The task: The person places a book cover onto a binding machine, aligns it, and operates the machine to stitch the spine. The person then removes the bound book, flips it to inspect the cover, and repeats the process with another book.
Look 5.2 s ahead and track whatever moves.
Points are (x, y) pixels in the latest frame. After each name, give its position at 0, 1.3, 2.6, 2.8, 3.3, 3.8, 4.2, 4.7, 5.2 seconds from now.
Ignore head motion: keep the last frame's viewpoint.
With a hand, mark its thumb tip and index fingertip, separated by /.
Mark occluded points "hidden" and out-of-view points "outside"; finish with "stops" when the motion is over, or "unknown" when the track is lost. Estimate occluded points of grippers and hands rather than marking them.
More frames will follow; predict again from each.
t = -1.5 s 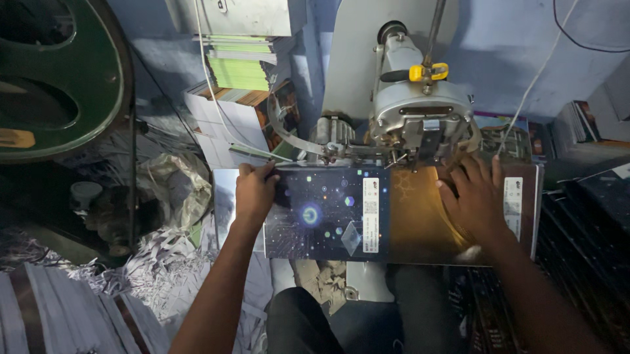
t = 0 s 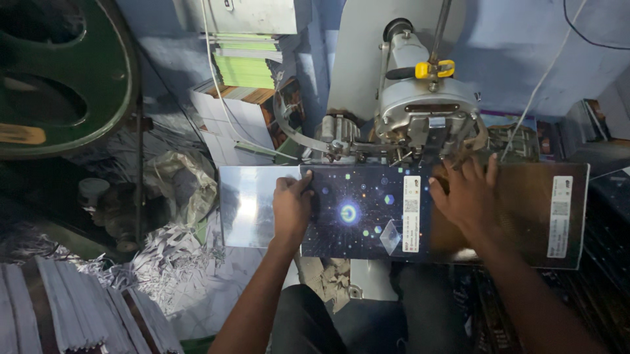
long blue and gold book: (429, 213) (474, 213) (523, 215) (526, 215) (532, 217) (535, 219) (574, 219) outside outside
left hand: (309, 194)/(310, 173) (346, 200)/(348, 175) (383, 210)/(387, 179) (387, 209)/(392, 178) (389, 212)/(394, 180) (388, 213)/(392, 182) (395, 218)/(394, 184) (391, 216)/(396, 185) (412, 233)/(391, 185)
right hand: (431, 182)/(444, 155) (442, 183)/(457, 163) (444, 188)/(456, 165) (448, 187)/(459, 163) (451, 189)/(460, 160) (520, 205)/(507, 161) (549, 192)/(538, 158) outside outside

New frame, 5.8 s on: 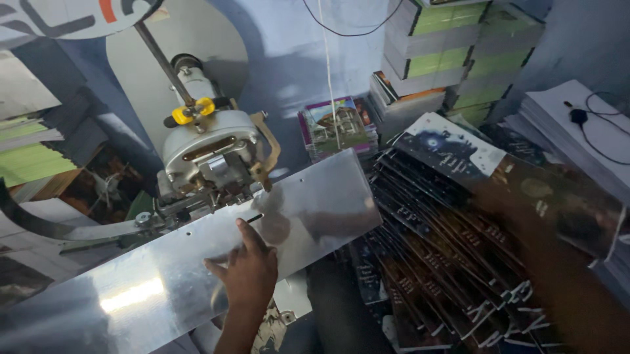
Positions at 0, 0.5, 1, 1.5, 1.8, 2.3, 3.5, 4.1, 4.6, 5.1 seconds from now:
left hand: (273, 253)/(236, 222) (274, 253)/(235, 221) (249, 251)/(236, 219) (238, 266)/(225, 235) (206, 290)/(189, 259) outside/(42, 335) unknown
right hand: (466, 193)/(468, 180) (435, 183)/(435, 152) (346, 188)/(341, 164) (281, 233)/(268, 213) (233, 252)/(213, 236) (158, 266)/(131, 243) (149, 274)/(128, 245) (154, 271)/(133, 242) outside outside

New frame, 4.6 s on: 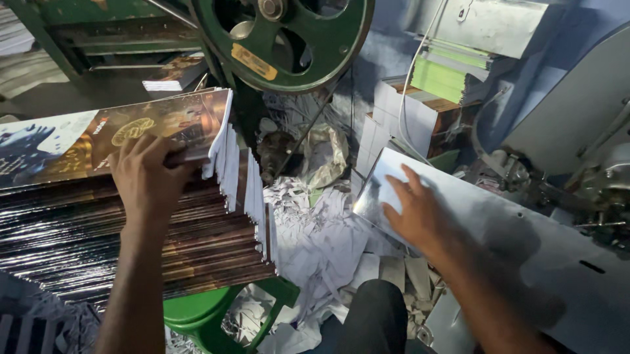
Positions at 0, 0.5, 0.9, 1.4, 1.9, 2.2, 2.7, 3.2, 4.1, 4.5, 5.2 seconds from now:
long blue and gold book: (84, 143) (82, 147) (124, 147) (121, 140) (144, 145) (146, 143) (144, 146) (144, 146) (146, 143) (149, 139) (287, 145)
left hand: (192, 161)/(179, 146) (195, 161)/(184, 153) (253, 167)/(242, 154) (256, 137)/(246, 126) (275, 155)/(262, 141) (301, 164)/(276, 144) (256, 94)/(252, 74) (250, 99)/(249, 76) (247, 88)/(243, 69) (247, 81)/(245, 63) (291, 79)/(257, 86)
right hand: (386, 208)/(389, 179) (325, 203)/(327, 184) (276, 124)/(267, 142) (299, 114)/(269, 122) (285, 126)/(265, 133) (320, 118)/(295, 121) (299, 143)/(300, 117) (295, 144)/(299, 119) (288, 144)/(291, 143) (284, 135)/(282, 138) (474, 205)/(460, 204)

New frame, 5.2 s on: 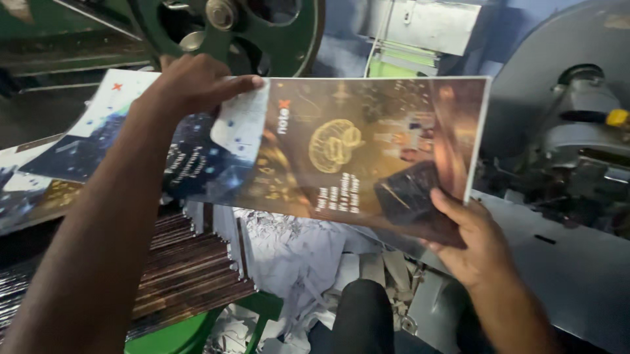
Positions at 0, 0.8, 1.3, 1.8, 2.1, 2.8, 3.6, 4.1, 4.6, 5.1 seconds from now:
long blue and gold book: (256, 152) (382, 154) (391, 170) (374, 187) (370, 181) (324, 142) (312, 141) (328, 152) (344, 180) (364, 196)
left hand: (254, 85)/(220, 95) (260, 69)/(239, 74) (238, 88)/(249, 77) (266, 75)/(270, 68) (269, 70)/(270, 65) (259, 42)/(262, 38) (267, 118)/(269, 116) (269, 126)/(270, 125) (274, 128)/(274, 128) (295, 132)/(292, 134)
right hand: (441, 195)/(429, 195) (550, 278)/(530, 269) (553, 267)/(537, 248) (586, 267)/(508, 274) (558, 275)/(526, 280) (475, 238)/(452, 223) (446, 190)/(432, 178) (449, 185)/(436, 189) (468, 192)/(473, 215) (500, 209)/(504, 228)

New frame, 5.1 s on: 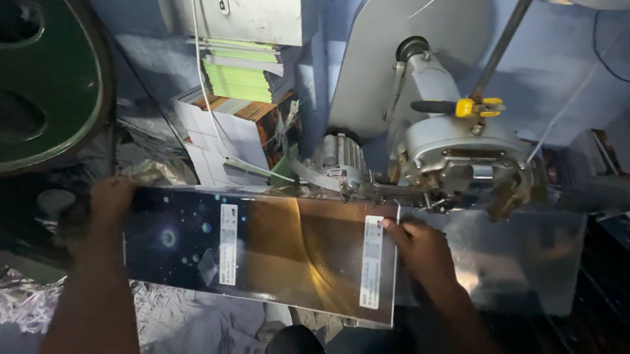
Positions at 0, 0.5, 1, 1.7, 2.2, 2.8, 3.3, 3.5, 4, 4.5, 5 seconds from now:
long blue and gold book: (246, 246) (273, 253) (295, 256) (308, 257) (311, 258) (333, 258) (340, 258) (341, 258) (349, 261) (347, 260) (352, 268)
left hand: (132, 183)/(130, 186) (158, 197)/(159, 186) (182, 202)/(182, 191) (193, 205)/(194, 193) (194, 205)/(194, 194) (216, 213)/(209, 198) (224, 212)/(216, 193) (226, 210)/(216, 191) (233, 212)/(222, 192) (233, 211)/(217, 188) (218, 227)/(190, 206)
right hand: (387, 225)/(396, 238) (414, 227)/(423, 235) (439, 231)/(450, 242) (456, 240)/(466, 210) (460, 244)/(469, 214) (481, 242)/(494, 215) (492, 244)/(504, 215) (493, 245)/(506, 216) (533, 220)/(534, 205) (520, 145)/(509, 99) (507, 122)/(500, 101)

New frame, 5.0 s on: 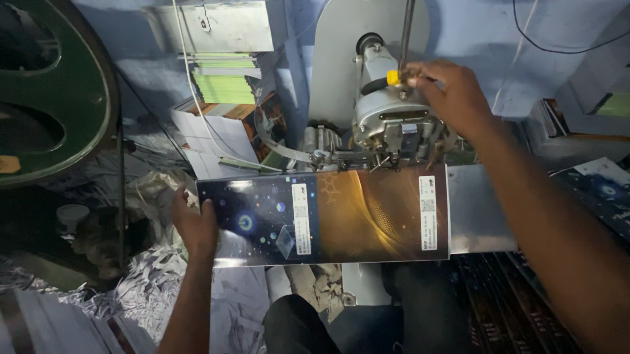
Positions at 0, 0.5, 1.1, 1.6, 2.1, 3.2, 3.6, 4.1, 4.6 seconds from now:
yellow and black pliers: (394, 78) (410, 79) (353, 188) (353, 200) (352, 193) (350, 188) (350, 188) (357, 191) (356, 190)
left hand: (207, 201)/(182, 184) (281, 166)/(277, 150) (363, 209)/(371, 206) (360, 216)/(366, 217) (359, 207)/(364, 211) (371, 203)/(368, 204) (370, 205)/(369, 205) (365, 209)/(369, 205) (362, 205)/(362, 208)
right hand: (413, 83)/(408, 68) (436, 78)/(426, 67) (368, 180)/(360, 172) (364, 197)/(362, 191) (360, 188)/(355, 194) (371, 185)/(363, 186) (371, 185)/(363, 184) (376, 179)/(368, 178) (375, 177)/(367, 178)

